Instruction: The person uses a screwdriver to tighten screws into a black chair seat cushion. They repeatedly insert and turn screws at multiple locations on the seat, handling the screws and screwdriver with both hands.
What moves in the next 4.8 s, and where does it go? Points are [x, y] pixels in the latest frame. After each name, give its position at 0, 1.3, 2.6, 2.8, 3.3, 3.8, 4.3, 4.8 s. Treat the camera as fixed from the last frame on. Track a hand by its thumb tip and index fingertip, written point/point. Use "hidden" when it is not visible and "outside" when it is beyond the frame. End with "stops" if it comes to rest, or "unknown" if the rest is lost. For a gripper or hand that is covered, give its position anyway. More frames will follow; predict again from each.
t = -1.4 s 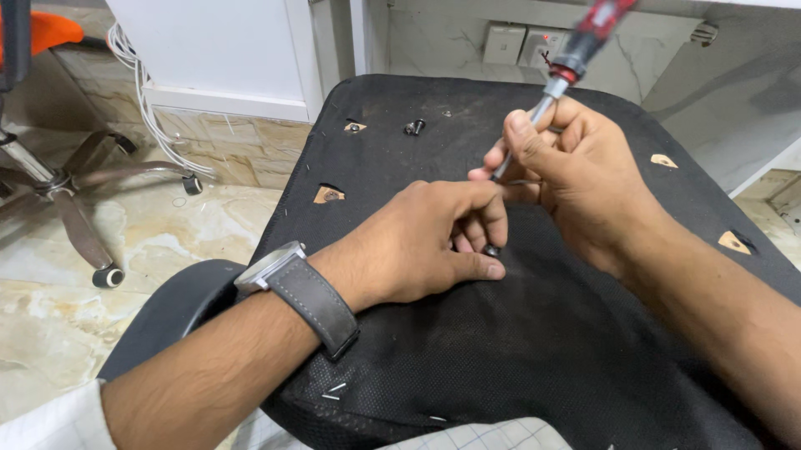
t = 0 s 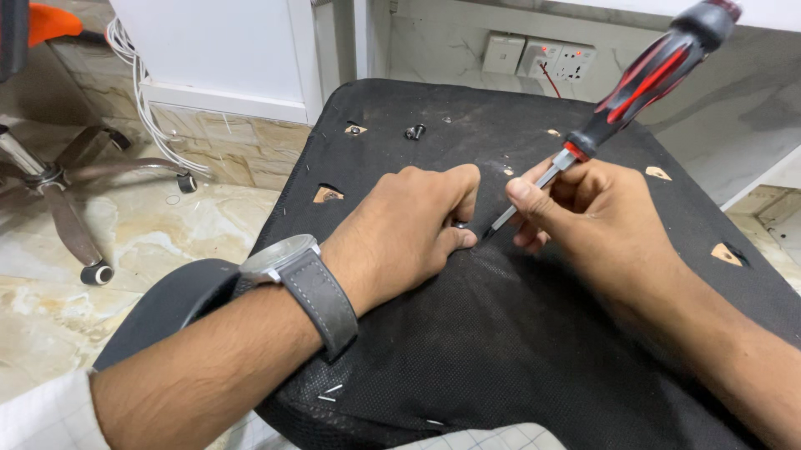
red and black screwdriver: [579, 148] [502, 129] [504, 120] [500, 123] [495, 113] [489, 120] [505, 122] [500, 128]
small black screw: [459, 226] hidden [457, 244] [457, 244] [463, 231] stops
left hand: [473, 237]/[454, 217] [473, 244]/[456, 236] [454, 227]/[436, 231] [456, 230]/[438, 232] [460, 239]/[441, 244] [462, 238]/[449, 234] [459, 240]/[450, 240] [459, 242]/[445, 241]
right hand: [514, 190]/[516, 201] [499, 157]/[488, 168] [476, 169]/[471, 162] [471, 172]/[471, 168] [483, 169]/[463, 166] [481, 174]/[461, 174] [475, 180]/[468, 170] [489, 171]/[470, 177]

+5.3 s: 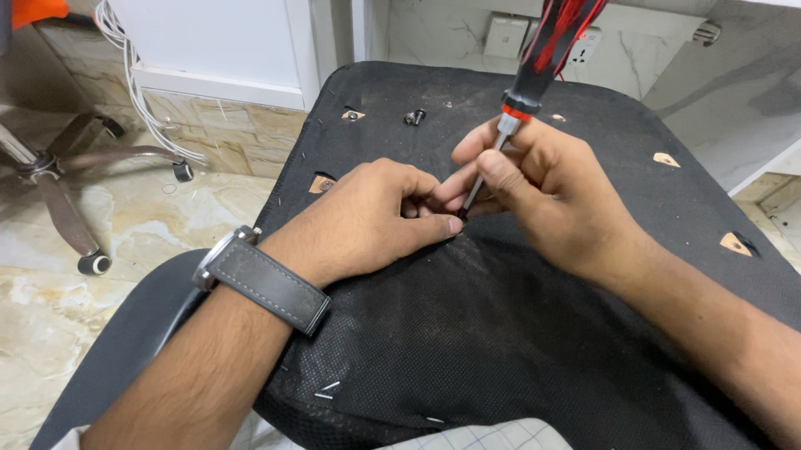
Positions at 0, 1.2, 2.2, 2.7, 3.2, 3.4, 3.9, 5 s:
red and black screwdriver: [519, 109] [469, 101] [517, 100] [494, 94] [490, 94] [485, 99] [481, 103] [495, 95]
left hand: [461, 226]/[446, 220] [468, 240]/[442, 231] [469, 240]/[432, 238] [465, 235]/[431, 232] [462, 232]/[445, 224] [461, 232]/[442, 225] stops
right hand: [485, 157]/[463, 150] [471, 164]/[462, 163] [479, 156]/[464, 157] [478, 158]/[460, 160] [477, 158]/[458, 153] [480, 157]/[462, 159] [473, 161]/[463, 164] [479, 150]/[474, 155]

